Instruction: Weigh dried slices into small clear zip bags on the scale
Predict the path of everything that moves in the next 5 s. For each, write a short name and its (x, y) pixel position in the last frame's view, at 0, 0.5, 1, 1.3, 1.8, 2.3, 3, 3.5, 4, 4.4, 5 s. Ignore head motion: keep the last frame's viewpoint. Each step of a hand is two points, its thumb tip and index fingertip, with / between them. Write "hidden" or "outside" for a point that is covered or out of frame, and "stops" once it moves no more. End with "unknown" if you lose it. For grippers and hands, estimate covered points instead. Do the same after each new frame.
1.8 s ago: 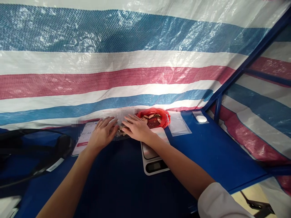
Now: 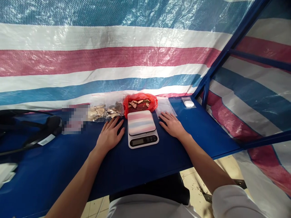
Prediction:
small clear zip bag: (165, 107) (165, 107) (162, 108) (163, 108) (160, 109) (138, 119) (135, 117) (135, 114) (133, 122) stops
left hand: (124, 129)/(124, 120) (123, 128)/(123, 121) (123, 129)/(124, 121) (124, 128)/(124, 121) (125, 116)/(128, 114) (132, 109)/(135, 109) (130, 107)/(130, 107) (131, 107)/(131, 107) (132, 108)/(132, 109) (134, 105)/(129, 114) (136, 108)/(133, 113)
right hand: (160, 123)/(158, 116) (160, 111)/(158, 107) (162, 109)/(161, 108) (166, 107)/(164, 106) (160, 108)/(158, 109) (145, 110)/(142, 112) (144, 105)/(140, 104) (142, 109)/(142, 110) (136, 108)/(134, 107) (138, 109)/(137, 111) (137, 111)/(136, 112)

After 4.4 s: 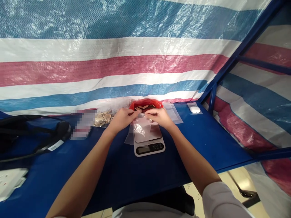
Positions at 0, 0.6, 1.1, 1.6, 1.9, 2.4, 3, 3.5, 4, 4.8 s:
small clear zip bag: (137, 130) (138, 129) (137, 128) (138, 128) (140, 127) (140, 127) (143, 122) (143, 121) (142, 120) (133, 120)
left hand: (141, 111)/(136, 121) (143, 114)/(139, 119) (143, 115)/(141, 120) (143, 116)/(141, 121) (142, 116)/(140, 120) (139, 114)/(139, 115) (154, 124)/(142, 107) (148, 120)/(143, 108) (149, 122)/(143, 106) (142, 114)/(138, 107)
right hand: (144, 116)/(143, 117) (144, 117)/(142, 119) (141, 118)/(141, 120) (144, 117)/(143, 119) (146, 113)/(146, 116) (148, 114)/(148, 117) (145, 113)/(144, 115) (148, 108)/(147, 110) (142, 113)/(143, 116) (147, 108)/(145, 107)

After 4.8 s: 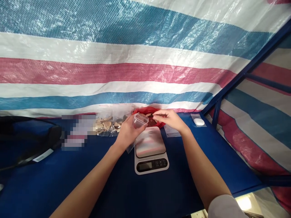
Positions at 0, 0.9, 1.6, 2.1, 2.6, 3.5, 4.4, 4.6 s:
right hand: (153, 118)/(150, 117) (155, 120)/(154, 119) (155, 119)/(152, 118) (152, 116)/(148, 112) (144, 124)/(139, 126) (156, 116)/(152, 114) (154, 117)/(150, 116) (151, 116)/(148, 115)

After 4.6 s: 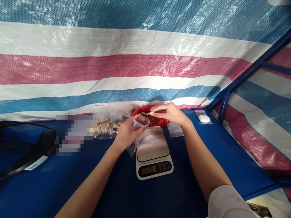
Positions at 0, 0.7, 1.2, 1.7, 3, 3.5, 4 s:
pale dried slice: hidden hidden hidden hidden (147, 113) (140, 124) hidden
right hand: (152, 116)/(149, 114) (145, 127)/(142, 130) (154, 115)/(150, 112) (152, 115)/(148, 113) (148, 117)/(147, 114) (142, 125)/(142, 129) unknown

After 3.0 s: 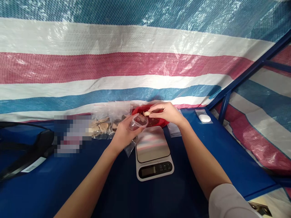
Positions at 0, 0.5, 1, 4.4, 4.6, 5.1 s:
small clear zip bag: (135, 133) (135, 134) (134, 133) (134, 134) (132, 130) (129, 130)
pale dried slice: (146, 113) (140, 124) hidden hidden hidden hidden
left hand: (145, 127)/(142, 115) (147, 129)/(145, 117) (143, 125)/(141, 114) (144, 127)/(143, 115) (142, 122)/(137, 112) (138, 122)/(132, 111)
right hand: (148, 116)/(147, 114) (142, 125)/(142, 129) unknown

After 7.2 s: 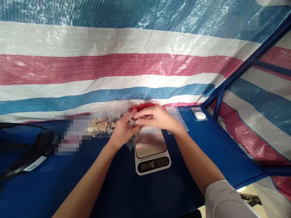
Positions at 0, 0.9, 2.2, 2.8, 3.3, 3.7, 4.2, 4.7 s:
small clear zip bag: (133, 132) (147, 134) (151, 131) (151, 131) (151, 131) (153, 133) (153, 136) (153, 137)
left hand: (143, 125)/(140, 111) (145, 138)/(143, 124) (130, 149)/(128, 136) (130, 148)/(128, 136) (130, 148)/(129, 136) (139, 143)/(139, 133) (146, 141)/(146, 133) (159, 125)/(157, 121)

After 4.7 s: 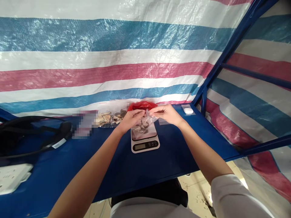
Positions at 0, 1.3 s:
left hand: (146, 113)/(147, 112) (143, 109)/(141, 113)
right hand: (151, 116)/(149, 113) (154, 107)/(152, 109)

